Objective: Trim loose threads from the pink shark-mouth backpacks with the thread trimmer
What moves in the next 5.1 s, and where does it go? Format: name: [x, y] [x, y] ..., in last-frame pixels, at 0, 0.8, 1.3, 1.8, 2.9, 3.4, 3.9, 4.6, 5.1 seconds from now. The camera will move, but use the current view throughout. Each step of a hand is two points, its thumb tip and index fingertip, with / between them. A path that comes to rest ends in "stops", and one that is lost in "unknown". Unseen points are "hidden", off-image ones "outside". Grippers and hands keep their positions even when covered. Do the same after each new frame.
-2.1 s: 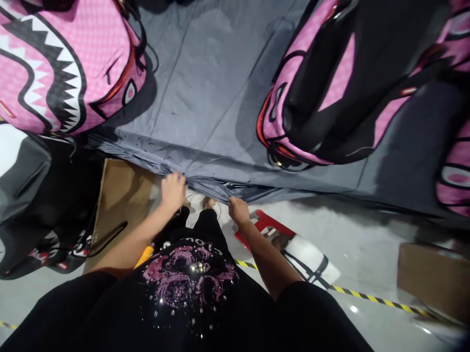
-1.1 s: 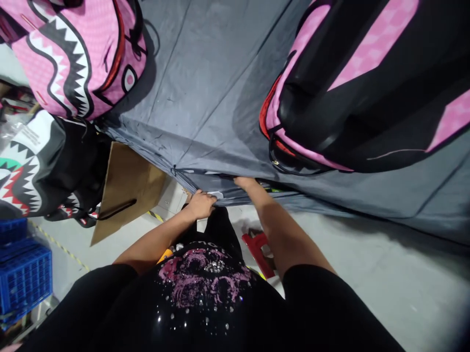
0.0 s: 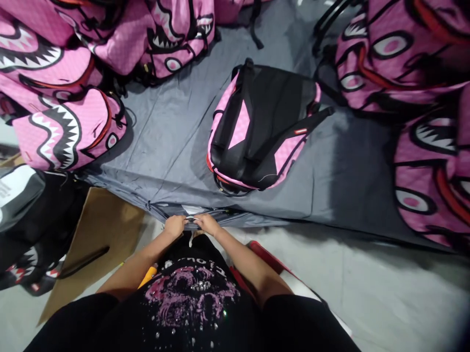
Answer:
pink shark-mouth backpack: [263, 125] [263, 125] [255, 131] [258, 129] stops
small black thread trimmer: hidden [251, 213] [305, 197] [284, 190] [273, 184] [274, 183] [277, 183] [278, 181] [285, 180]
left hand: [187, 220]/[185, 223] [225, 187]/[227, 189] [270, 177]/[268, 174] [270, 174]/[272, 175] [267, 171]/[267, 176] stops
right hand: [197, 221]/[194, 220] [250, 214]/[244, 211] [302, 196]/[293, 194] [284, 193]/[280, 193] [270, 187]/[270, 191] [272, 186]/[270, 192] [277, 187]/[276, 192] [279, 187]/[280, 193] [283, 185]/[290, 191]

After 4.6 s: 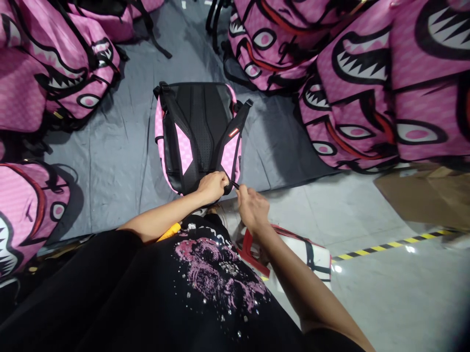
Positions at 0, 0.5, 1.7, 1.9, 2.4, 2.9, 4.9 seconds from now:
pink shark-mouth backpack: [198, 138] [199, 138] [197, 138] [197, 138] [198, 138] [200, 138] [210, 148]
small black thread trimmer: [236, 185] [240, 184] [238, 184] [237, 183] [239, 185] [257, 177] hidden
left hand: [222, 183]/[226, 186] [223, 182]/[227, 185] [222, 183]/[226, 186] [222, 183]/[227, 186] [222, 183]/[226, 186] [222, 182]/[226, 185] [200, 171]/[201, 174]
right hand: [238, 191]/[241, 194] [241, 189]/[248, 191] [244, 190]/[245, 188] [243, 189]/[245, 189] [238, 190]/[243, 191] [250, 180]/[253, 182] unknown

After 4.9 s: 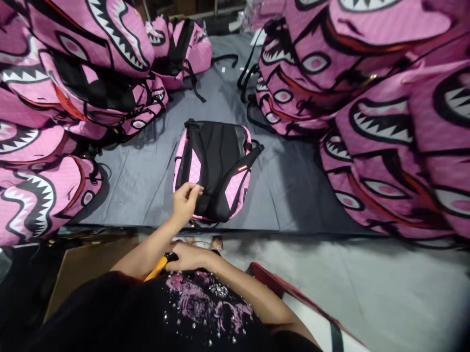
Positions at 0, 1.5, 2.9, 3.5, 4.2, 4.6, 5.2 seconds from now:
yellow air blow gun: [156, 268] hidden [254, 218] [258, 223] [243, 253] [224, 248] [230, 252]
left hand: [197, 186]/[200, 189] [204, 189]/[198, 181] [190, 183]/[194, 189] [180, 181]/[193, 184] [182, 181]/[197, 183] [204, 211]/[202, 192] [211, 210]/[219, 195]

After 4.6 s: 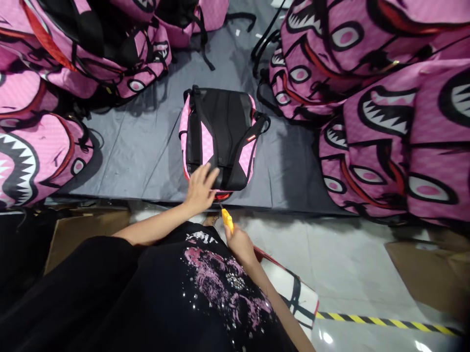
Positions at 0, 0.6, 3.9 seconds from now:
pink shark-mouth backpack: [219, 141] [220, 143] [187, 129]
yellow air blow gun: [228, 221] [232, 224] [211, 170]
left hand: [212, 186]/[212, 167] [216, 186]/[225, 172] [196, 111]/[187, 127]
right hand: [228, 227]/[231, 230] [234, 227]/[230, 231] [220, 162]/[214, 175]

